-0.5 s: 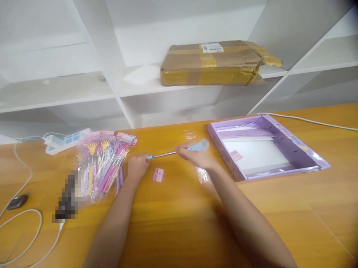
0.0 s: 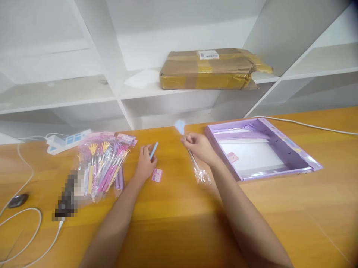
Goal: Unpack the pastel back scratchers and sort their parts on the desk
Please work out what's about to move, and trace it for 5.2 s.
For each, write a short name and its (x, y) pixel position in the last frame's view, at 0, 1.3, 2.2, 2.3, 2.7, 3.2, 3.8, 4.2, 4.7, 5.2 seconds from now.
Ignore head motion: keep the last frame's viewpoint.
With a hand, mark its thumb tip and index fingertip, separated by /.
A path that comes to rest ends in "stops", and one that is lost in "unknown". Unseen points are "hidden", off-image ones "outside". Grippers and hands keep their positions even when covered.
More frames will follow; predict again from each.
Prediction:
blue back scratcher with metal shaft: (186, 141) (181, 159) (180, 156) stops
blue handle grip: (153, 151) (168, 157) hidden hidden hidden hidden hidden hidden (168, 160) (168, 160)
pink back scratcher with metal shaft: hidden (139, 167) (152, 171) (152, 170) (151, 170) (151, 171) (143, 168) (167, 167) (167, 160) (165, 157)
pink handle grip: hidden (125, 196) (136, 190) (136, 189) (134, 188) (132, 190) (126, 194) (153, 190) (145, 182) (140, 181)
clear plastic sleeve: hidden (135, 174) (149, 173) (148, 172) (147, 172) (147, 175) (145, 163) (169, 158) (203, 124) (204, 165)
small pink label card: hidden (149, 143) (166, 155) (166, 154) (167, 154) (169, 155) (158, 176) stops
left hand: (152, 155)/(152, 146) (147, 160)/(146, 160) (164, 173)/(166, 167) (163, 173)/(165, 167) (163, 174)/(165, 167) (161, 176)/(167, 167) (156, 167)/(153, 166) (167, 183)/(166, 182) (165, 176)/(166, 177) (161, 168)/(162, 173)
right hand: (181, 140)/(193, 144) (165, 150)/(172, 147) (169, 148)/(170, 147) (171, 147)/(170, 148) (172, 148)/(169, 149) (169, 146)/(171, 150) (160, 162)/(164, 163) (184, 134)/(176, 141) (199, 124)/(194, 128) (197, 146)/(199, 147)

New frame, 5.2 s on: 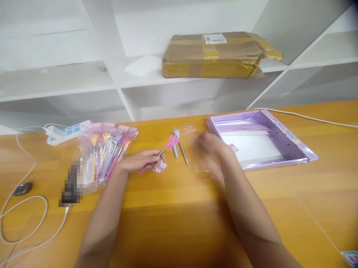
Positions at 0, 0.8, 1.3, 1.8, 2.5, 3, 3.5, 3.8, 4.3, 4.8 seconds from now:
pink back scratcher with metal shaft: (167, 147) (178, 149) (203, 132) (183, 142) (182, 144) (184, 149) stops
pink handle grip: (144, 169) hidden hidden hidden (170, 151) stops
pink back scratcher with metal shaft: hidden hidden hidden hidden hidden hidden (116, 151) (145, 147) (154, 159) (153, 161)
clear plastic sleeve: (205, 155) (203, 160) (200, 167) (200, 167) (200, 167) (200, 167) (200, 167) hidden hidden hidden
clear plastic sleeve: hidden hidden hidden hidden hidden hidden (117, 150) (144, 149) (149, 169) (148, 169)
small pink label card: hidden hidden hidden hidden hidden hidden (126, 131) (164, 136) (164, 134) (165, 138)
left hand: (163, 157)/(164, 163) (163, 156)/(161, 159) (135, 144)/(136, 148) unknown
right hand: (198, 137)/(200, 139) (160, 151)/(164, 161) (191, 129)/(205, 139) (182, 139)/(188, 141) (180, 141)/(183, 145) (180, 139)/(183, 144) (179, 135)/(182, 140) (168, 137)/(170, 139) (168, 135)/(172, 131) (176, 134)/(173, 137)

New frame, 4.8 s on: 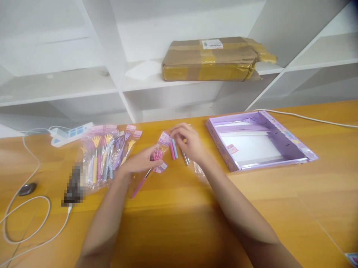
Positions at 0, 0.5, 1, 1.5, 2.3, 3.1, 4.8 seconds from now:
pink back scratcher with metal shaft: (153, 162) (145, 160) (154, 167) (168, 154) (164, 141) (174, 146) (268, 125)
pink handle grip: (138, 188) (136, 184) (139, 190) (142, 180) (145, 166) (148, 161) (126, 155)
clear plastic sleeve: (149, 169) (145, 161) (148, 171) (200, 122) (201, 150) stops
small pink label card: (165, 139) (170, 152) hidden hidden (161, 168) stops
left hand: (163, 161)/(165, 153) (156, 161)/(157, 159) (165, 174)/(166, 173) (163, 170)/(164, 171) (157, 157)/(164, 156) (165, 158)/(168, 159) (139, 157)/(134, 161)
right hand: (176, 135)/(173, 138) (169, 147)/(172, 150) (166, 146)/(166, 153) (209, 112)/(205, 111) (202, 139)/(204, 144) (181, 150)/(183, 149) (240, 120)/(255, 134)

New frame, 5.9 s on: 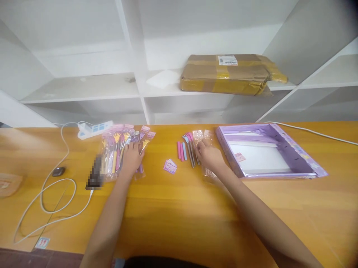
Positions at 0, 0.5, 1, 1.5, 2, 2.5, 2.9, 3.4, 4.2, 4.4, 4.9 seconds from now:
yellow back scratcher with metal shaft: (143, 147) (142, 147) (170, 192) (169, 194) (169, 195) (163, 196) (160, 198) (180, 193) (175, 187) (177, 184) (194, 202)
yellow handle grip: hidden hidden (145, 221) (151, 219) (150, 217) (142, 220) (138, 221) (159, 211) (152, 205) (155, 204) (166, 203)
clear plastic sleeve: (140, 153) (141, 150) (160, 201) (158, 209) (158, 207) (157, 206) (156, 204) (212, 168) (212, 156) (212, 153) (212, 153)
small pink label card: (150, 135) (165, 153) (183, 176) (182, 180) (182, 184) (190, 175) (170, 169) stops
left hand: (143, 150)/(141, 145) (144, 149)/(145, 144) (178, 196)/(176, 175) (180, 194)/(182, 182) (180, 195)/(183, 183) (175, 195)/(179, 189) (172, 194)/(176, 192) (171, 212)/(177, 209) (169, 200)/(170, 202) (171, 197)/(177, 198) (177, 202)/(178, 202)
right hand: (195, 148)/(198, 149) (195, 166)/(194, 166) (184, 178)/(182, 176) (182, 183)/(185, 174) (189, 178)/(186, 179) (193, 168)/(193, 174) (183, 161)/(175, 161) (215, 161)/(212, 169) (214, 148)/(216, 145) (213, 149)/(215, 147) (173, 198)/(176, 207)

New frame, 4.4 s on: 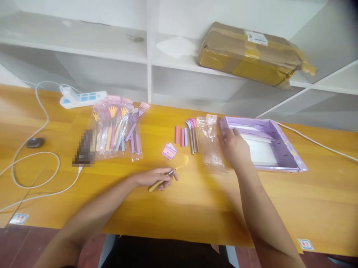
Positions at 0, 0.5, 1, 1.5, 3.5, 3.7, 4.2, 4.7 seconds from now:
yellow back scratcher with metal shaft: (178, 167) (192, 185) (200, 193) (247, 149) (199, 134) stops
yellow handle grip: (156, 185) (168, 185) (179, 185) (156, 142) (179, 133) stops
purple back scratcher with metal shaft: (138, 118) (138, 118) (138, 118) (138, 118) (169, 148) (180, 169) (181, 177) (176, 176)
clear plastic sleeve: (135, 124) (135, 124) (135, 124) (135, 124) (169, 150) (179, 170) (181, 177) (180, 174)
small pink label card: (144, 106) (144, 106) (144, 106) (144, 106) (185, 138) (194, 162) (193, 169) (206, 158)
left hand: (172, 180)/(176, 181) (175, 184)/(175, 184) (180, 188)/(173, 191) (157, 144)/(157, 144) (165, 156)/(171, 143) (174, 179)/(183, 162) (173, 186)/(184, 173) (162, 187)/(179, 174)
right hand: (219, 136)/(219, 135) (175, 181)/(175, 189) (185, 184)/(193, 197) (234, 148)/(242, 159) (213, 172)/(206, 166) (199, 163)/(194, 156) (200, 165)/(194, 167) (213, 157)/(210, 161)

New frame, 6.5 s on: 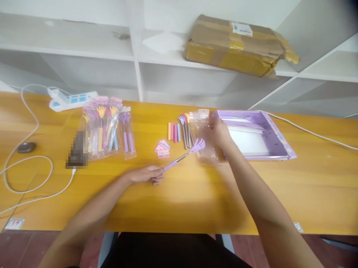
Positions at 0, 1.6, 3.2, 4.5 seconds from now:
purple back scratcher with metal shaft: (190, 151) (264, 146) (196, 131) (196, 131)
purple handle grip: (169, 166) (149, 139) (167, 130) (167, 130)
packaged purple back scratcher: (131, 138) (131, 138) (137, 143) (157, 189)
packaged purple back scratcher: (126, 138) (126, 138) (132, 140) (161, 184)
left hand: (165, 171)/(155, 178) (145, 144)/(145, 140) (137, 139)/(137, 131) (173, 180)/(176, 174)
right hand: (206, 125)/(208, 121) (235, 138)/(234, 148) (204, 158)/(206, 164) (187, 167)/(183, 166)

